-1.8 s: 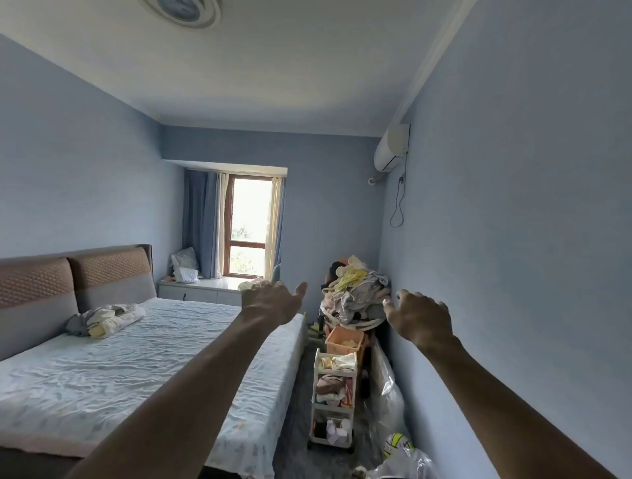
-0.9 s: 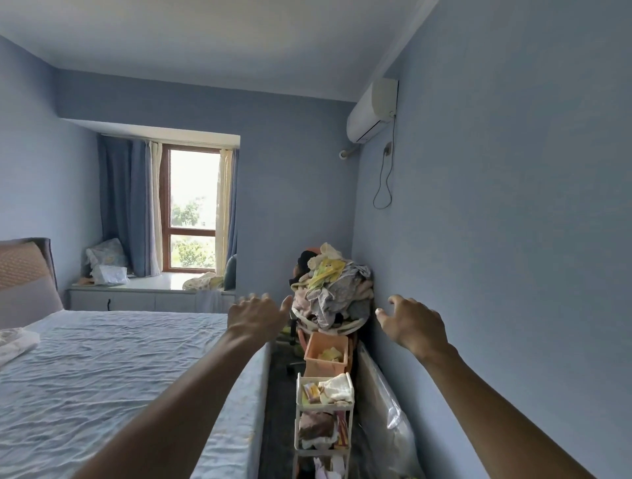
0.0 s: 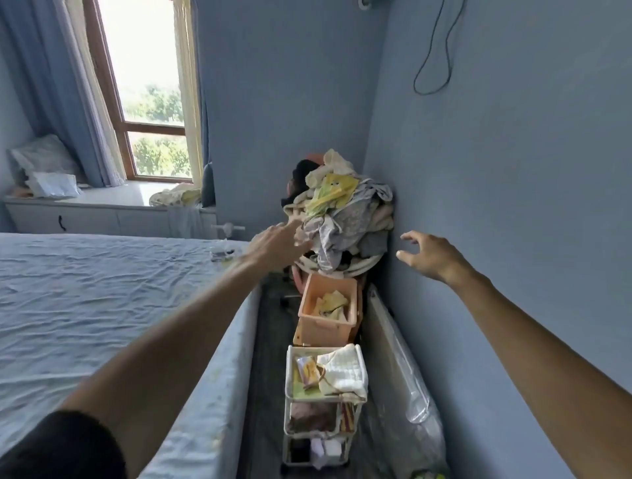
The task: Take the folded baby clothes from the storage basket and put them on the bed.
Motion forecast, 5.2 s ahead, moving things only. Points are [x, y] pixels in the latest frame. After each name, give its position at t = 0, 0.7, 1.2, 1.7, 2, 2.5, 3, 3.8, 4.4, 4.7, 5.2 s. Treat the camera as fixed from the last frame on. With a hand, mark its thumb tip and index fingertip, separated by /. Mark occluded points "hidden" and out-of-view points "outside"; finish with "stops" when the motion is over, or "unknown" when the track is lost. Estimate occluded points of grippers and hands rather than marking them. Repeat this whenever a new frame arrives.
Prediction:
white quilted baby bodysuit with yellow trim: [342, 371] [342, 371] [342, 371] [340, 369] [339, 369] [334, 373] [333, 354] [277, 184] [136, 224] outside hidden
left hand: [313, 240]/[300, 224] [325, 345]/[322, 340] [332, 369]/[330, 363] [332, 376]/[330, 358] [327, 375]/[327, 359] [324, 380]/[324, 360] [323, 357]/[325, 342] [269, 174]/[267, 162] [118, 216]/[76, 198] outside unknown
right hand: [397, 251]/[402, 235] [355, 346]/[353, 337] [339, 369]/[351, 355] [344, 366]/[350, 353] [341, 367]/[348, 350] [339, 381]/[335, 358] [335, 353]/[335, 336] [291, 177]/[286, 163] [152, 201]/[122, 183] outside unknown

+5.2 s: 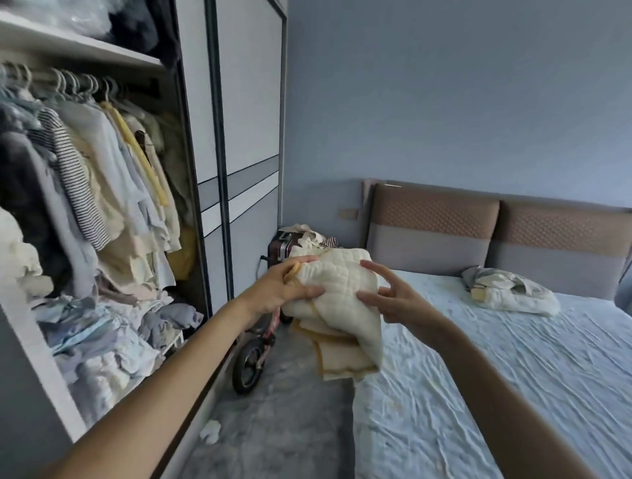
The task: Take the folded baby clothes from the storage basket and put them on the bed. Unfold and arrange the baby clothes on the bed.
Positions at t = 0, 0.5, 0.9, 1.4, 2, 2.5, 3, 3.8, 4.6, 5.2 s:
white quilted baby bodysuit with yellow trim: [336, 304] [339, 227] [360, 202] [373, 191] [429, 199] [460, 241] [482, 304] [498, 331] stops
left hand: [322, 292]/[320, 260] [335, 215]/[333, 201] [355, 194]/[357, 185] [371, 184]/[375, 179] [425, 194]/[433, 190] [456, 237]/[467, 235] [478, 300]/[491, 300] [488, 326]/[501, 327] [484, 317]/[490, 315] [483, 318]/[492, 316]
right hand: [358, 298]/[357, 265] [352, 222]/[354, 207] [368, 199]/[372, 190] [380, 192]/[387, 186] [432, 203]/[442, 197] [460, 246]/[474, 246] [484, 307]/[497, 309] [498, 335]/[511, 337] [501, 327]/[516, 328] [483, 323]/[496, 320]

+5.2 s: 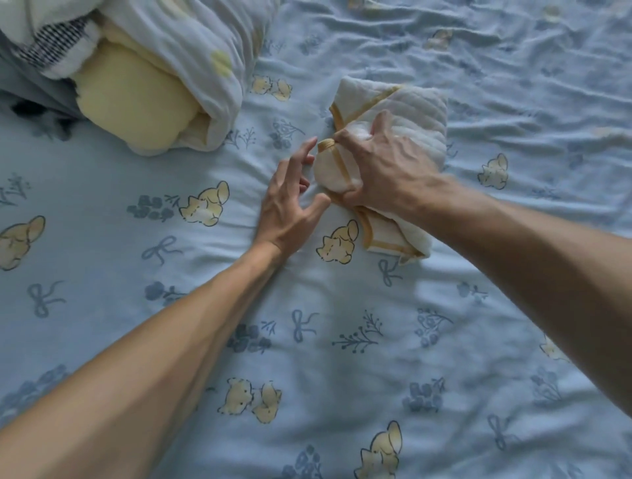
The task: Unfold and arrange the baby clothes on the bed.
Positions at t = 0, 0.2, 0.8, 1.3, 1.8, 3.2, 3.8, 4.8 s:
white quilted baby bodysuit with yellow trim: [387, 163] [391, 163] [455, 183] [437, 185] [446, 186] [445, 183] [454, 189] hidden
left hand: [327, 186]/[313, 136] [331, 191]/[317, 138] [345, 201]/[341, 169] [349, 203]/[344, 172] [356, 209]/[345, 178] stops
right hand: [337, 195]/[337, 133] [347, 173]/[346, 131] [531, 210]/[554, 188] [515, 221]/[495, 179] [559, 93]/[557, 74] [496, 222]/[494, 170] [567, 369]/[546, 358] unknown

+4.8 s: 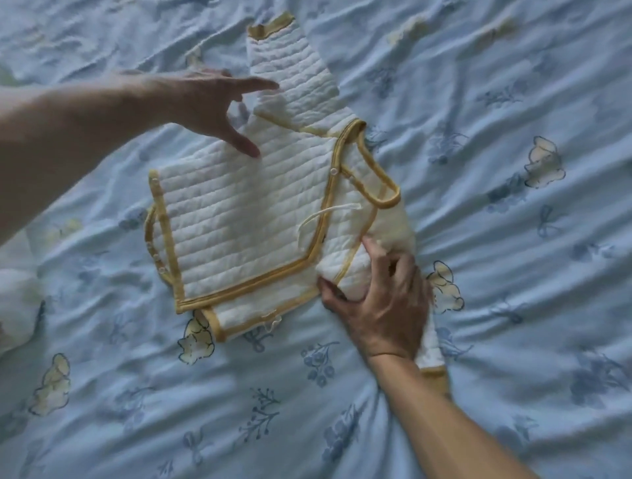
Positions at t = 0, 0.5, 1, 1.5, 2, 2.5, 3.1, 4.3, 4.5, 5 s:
white quilted baby bodysuit with yellow trim: hidden hidden hidden [217, 236] [229, 231] [217, 229] [232, 222] [235, 219] [236, 221] [217, 226]

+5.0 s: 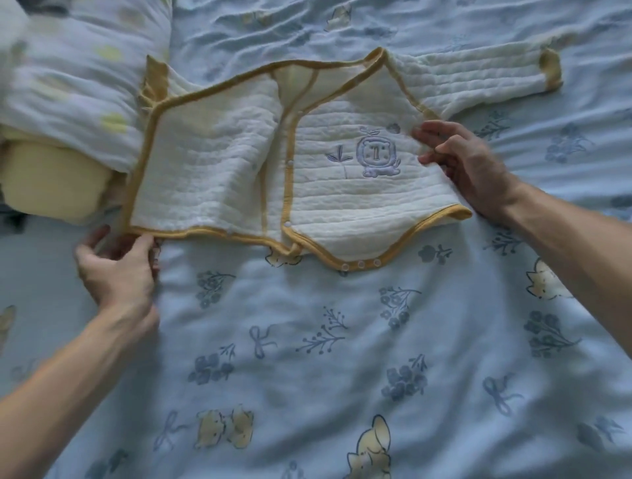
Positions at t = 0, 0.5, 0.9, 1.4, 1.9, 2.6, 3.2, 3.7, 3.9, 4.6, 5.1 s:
white quilted baby bodysuit with yellow trim: [331, 158] [320, 163] [320, 163] [318, 166] [348, 153] [348, 153] [349, 158] [352, 171] stops
left hand: [143, 224]/[106, 222] [285, 223]/[268, 167] [282, 223]/[270, 168] [283, 223]/[272, 169] [283, 225]/[276, 170] [309, 171]/[306, 166] [371, 209]/[378, 192] [333, 231]/[322, 177] [338, 236]/[326, 176] [347, 265]/[332, 185] [322, 348]/[280, 307]
right hand: [437, 151]/[420, 130] [393, 180]/[386, 144] [313, 248]/[282, 174] [318, 214]/[318, 175] outside/[614, 99] [476, 213]/[472, 150] [479, 212]/[473, 149] [476, 187]/[474, 131] [372, 277]/[363, 212] [358, 270]/[380, 181] [365, 339]/[392, 287]

